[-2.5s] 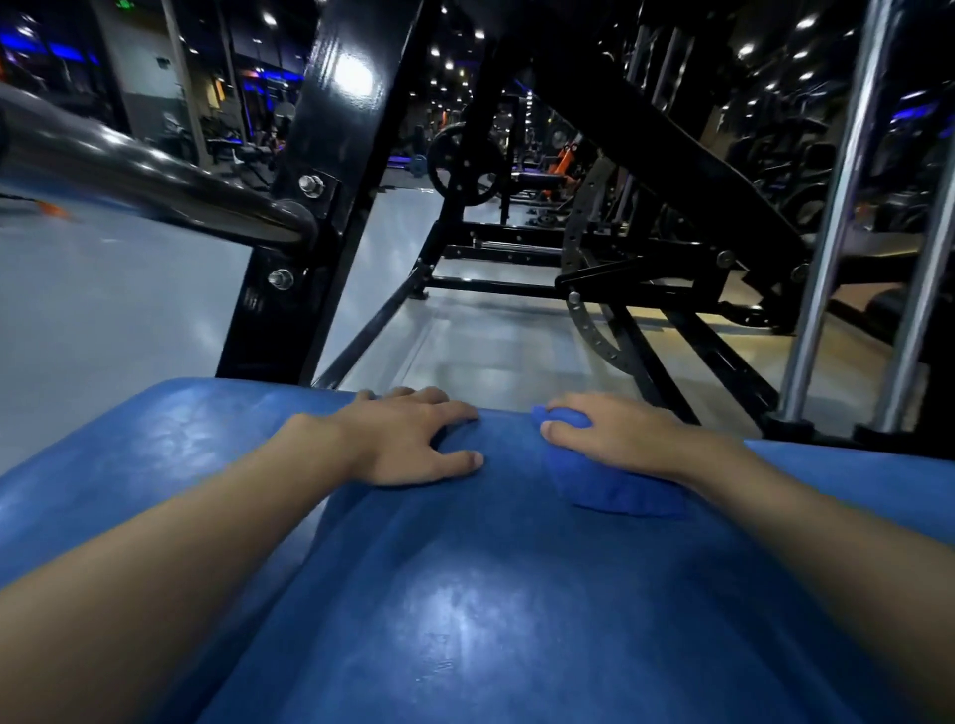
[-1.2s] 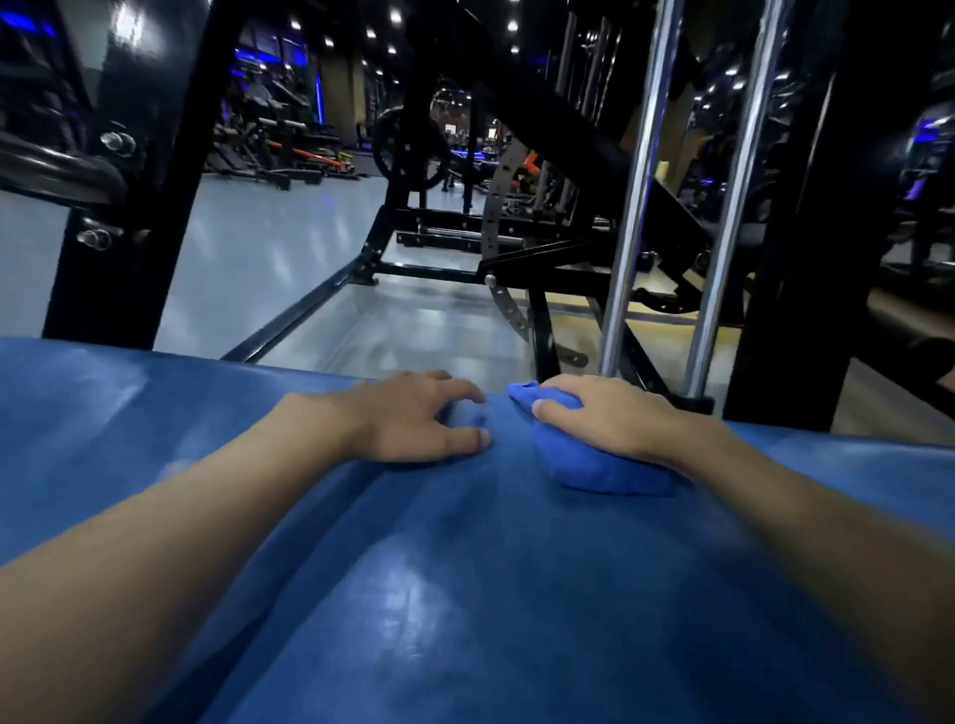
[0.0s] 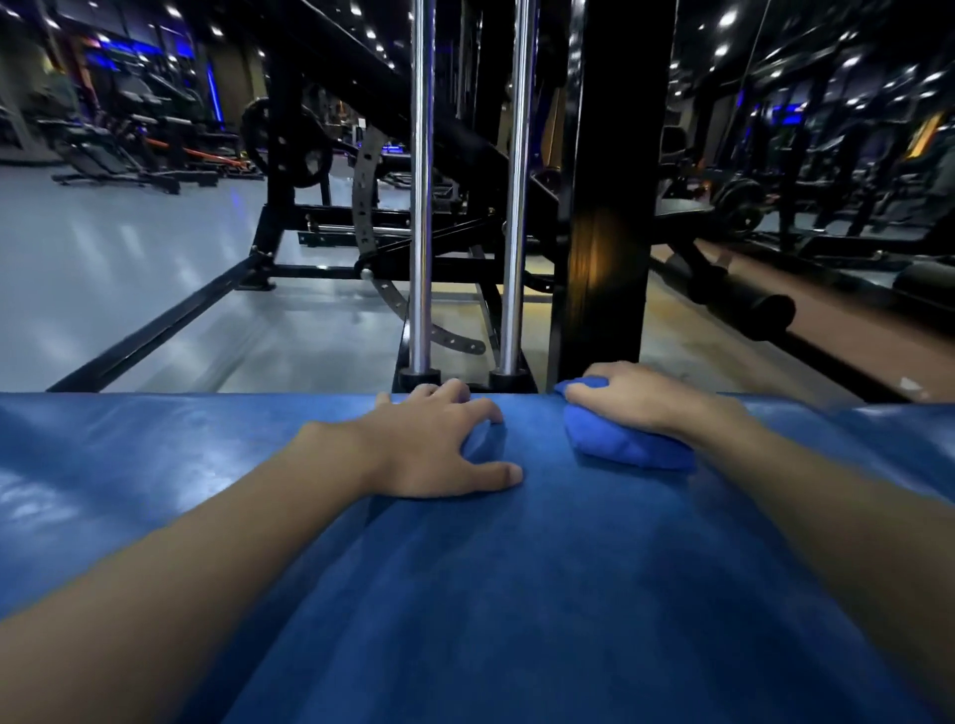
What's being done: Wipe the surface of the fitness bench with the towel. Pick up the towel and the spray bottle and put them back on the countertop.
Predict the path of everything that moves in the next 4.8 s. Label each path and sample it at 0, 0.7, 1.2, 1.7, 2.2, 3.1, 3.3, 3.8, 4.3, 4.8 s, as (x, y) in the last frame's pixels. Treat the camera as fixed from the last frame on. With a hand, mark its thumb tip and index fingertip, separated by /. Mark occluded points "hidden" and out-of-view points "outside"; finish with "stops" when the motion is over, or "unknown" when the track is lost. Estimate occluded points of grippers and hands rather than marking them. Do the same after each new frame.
blue towel: (621, 431) (773, 424) (860, 488) outside outside outside hidden hidden hidden hidden
left hand: (523, 469)/(507, 420) (767, 495)/(731, 438) (872, 555)/(793, 488) outside outside outside unknown
right hand: (559, 381)/(570, 396) (728, 373)/(735, 393) (828, 437)/(813, 414) outside outside outside unknown

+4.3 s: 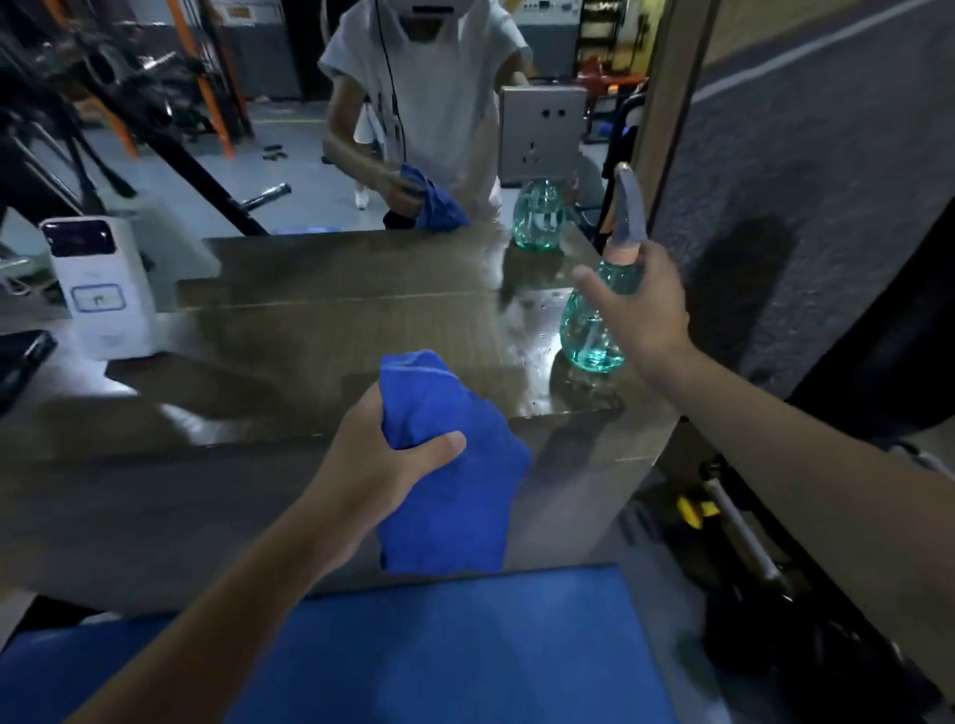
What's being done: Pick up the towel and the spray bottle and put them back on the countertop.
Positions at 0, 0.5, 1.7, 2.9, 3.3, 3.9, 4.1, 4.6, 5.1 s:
blue towel: (445, 466) (321, 692) (483, 669) outside outside outside outside outside outside
green translucent spray bottle: (603, 303) (571, 501) outside outside outside outside outside outside outside
left hand: (460, 438)/(445, 394) (355, 653)/(326, 515) (500, 686)/(484, 644) outside/(307, 695) outside outside outside outside outside
right hand: (576, 262)/(607, 258) (539, 474)/(562, 473) outside/(578, 692) outside outside outside outside outside outside

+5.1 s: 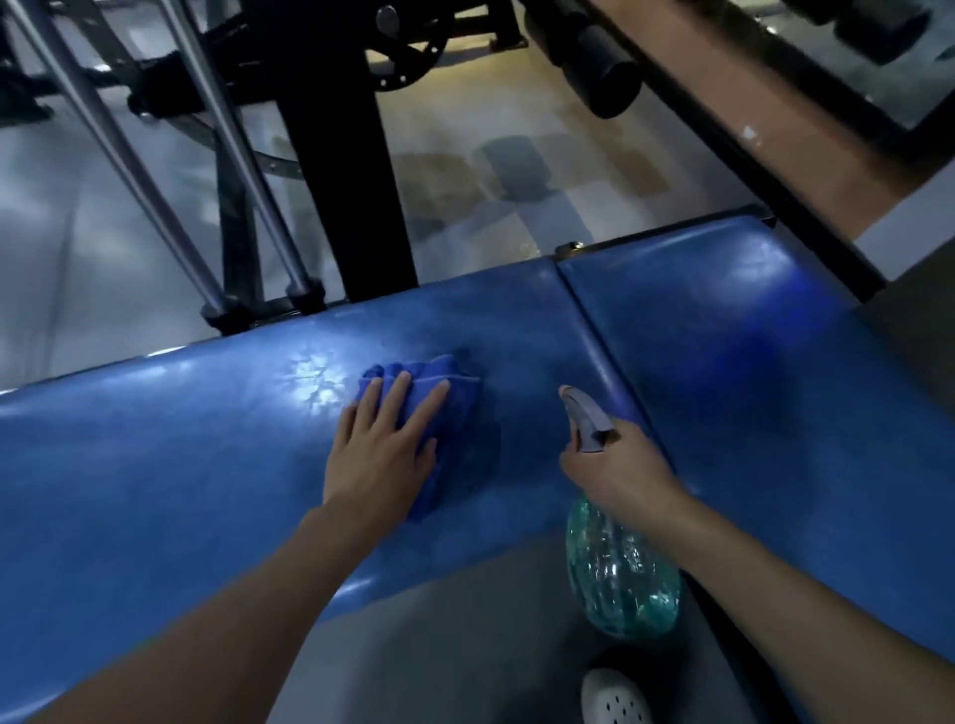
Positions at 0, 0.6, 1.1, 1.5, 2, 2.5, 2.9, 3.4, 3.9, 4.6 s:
blue towel: (418, 425) (142, 513) outside outside outside outside outside hidden hidden hidden
green translucent spray bottle: (615, 533) (430, 579) (228, 625) outside outside outside outside hidden hidden hidden
left hand: (426, 442)/(423, 390) (172, 513)/(144, 474) (24, 581)/outside outside outside outside outside unknown
right hand: (570, 453)/(553, 398) (392, 519)/(360, 510) (174, 572)/(184, 559) outside outside outside outside unknown

